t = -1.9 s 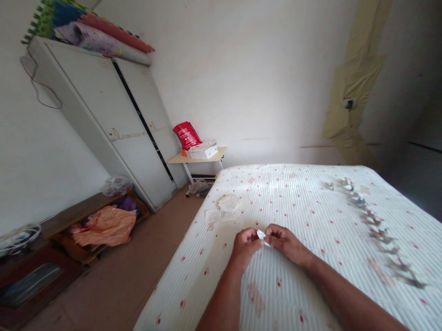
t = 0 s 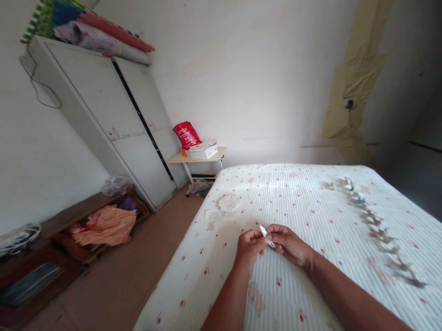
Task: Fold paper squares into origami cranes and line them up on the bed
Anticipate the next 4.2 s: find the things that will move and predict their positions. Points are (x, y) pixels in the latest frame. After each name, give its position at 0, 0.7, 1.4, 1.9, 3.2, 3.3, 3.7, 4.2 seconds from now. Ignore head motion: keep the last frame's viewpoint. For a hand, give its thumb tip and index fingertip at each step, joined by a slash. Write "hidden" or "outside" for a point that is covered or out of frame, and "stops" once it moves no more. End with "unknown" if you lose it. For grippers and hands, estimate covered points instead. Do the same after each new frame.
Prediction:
small white folded paper: (266, 236) (265, 236) (266, 233) (261, 232) (263, 232) (262, 231) stops
left hand: (269, 239)/(265, 242) (266, 241)/(263, 243) (265, 237)/(265, 239) (261, 235)/(261, 238) stops

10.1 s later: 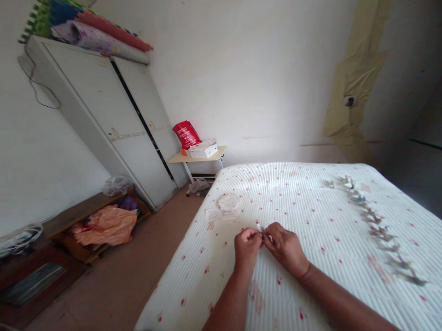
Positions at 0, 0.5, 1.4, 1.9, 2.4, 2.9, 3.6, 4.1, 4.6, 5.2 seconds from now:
small white folded paper: (260, 229) (257, 228) (256, 229) (257, 230) (262, 234) (268, 239) (272, 243) stops
left hand: (262, 234)/(263, 238) (260, 233)/(261, 235) (259, 233)/(260, 235) (260, 236)/(260, 237) (262, 239)/(261, 239) (265, 243)/(264, 232) (266, 248)/(271, 250) (271, 259)/(273, 255) (268, 255)/(272, 254) (267, 257)/(272, 255)
right hand: (265, 234)/(265, 239) (265, 237)/(259, 234) (265, 233)/(264, 238) (264, 232)/(266, 240) (266, 234)/(266, 239) (271, 239)/(272, 245) (275, 240)/(277, 242) (276, 236)/(276, 238) (271, 240)/(268, 242) (270, 230)/(268, 231)

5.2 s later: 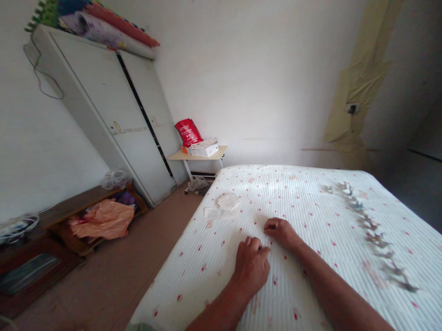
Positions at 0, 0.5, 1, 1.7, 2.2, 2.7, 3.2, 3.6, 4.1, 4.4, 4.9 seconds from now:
left hand: (265, 258)/(269, 257) (261, 260)/(269, 256) (264, 246)/(266, 245) (266, 250)/(266, 249) (266, 250)/(265, 249) (266, 249)/(266, 249) (263, 251)/(266, 253) (259, 253)/(265, 253) (267, 260)/(274, 257) stops
right hand: (268, 232)/(266, 233) (268, 237)/(265, 240) (267, 237)/(264, 240) (269, 240)/(265, 236) (272, 240)/(269, 240) (268, 238)/(266, 234) (268, 237)/(267, 235) (269, 236)/(267, 236) (270, 241)/(267, 236) stops

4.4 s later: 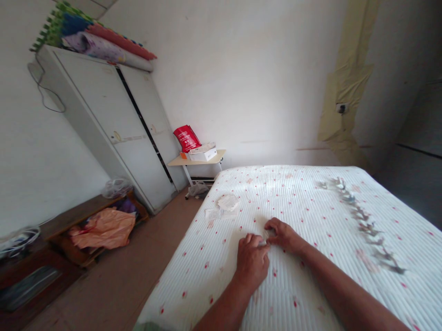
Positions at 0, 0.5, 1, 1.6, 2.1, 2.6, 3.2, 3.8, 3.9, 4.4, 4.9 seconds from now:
left hand: (265, 254)/(271, 252) (264, 253)/(271, 253) (263, 254)/(271, 253) (260, 246)/(266, 246) (263, 250)/(269, 253) (263, 247)/(267, 252) (261, 250)/(264, 252) (260, 253)/(265, 251) stops

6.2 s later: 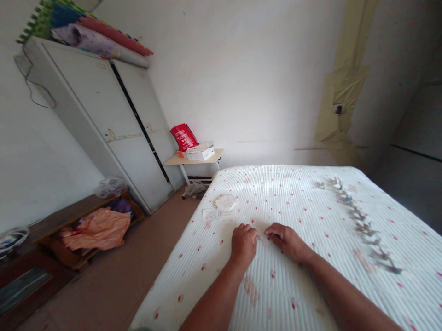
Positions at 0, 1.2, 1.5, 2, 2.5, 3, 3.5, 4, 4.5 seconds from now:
right hand: (272, 236)/(264, 237) (265, 243)/(260, 247) (266, 241)/(260, 244) (265, 239)/(261, 242) (265, 241)/(259, 243) (262, 236)/(261, 241) (262, 236)/(262, 241) (260, 234)/(261, 237) (261, 234)/(261, 237)

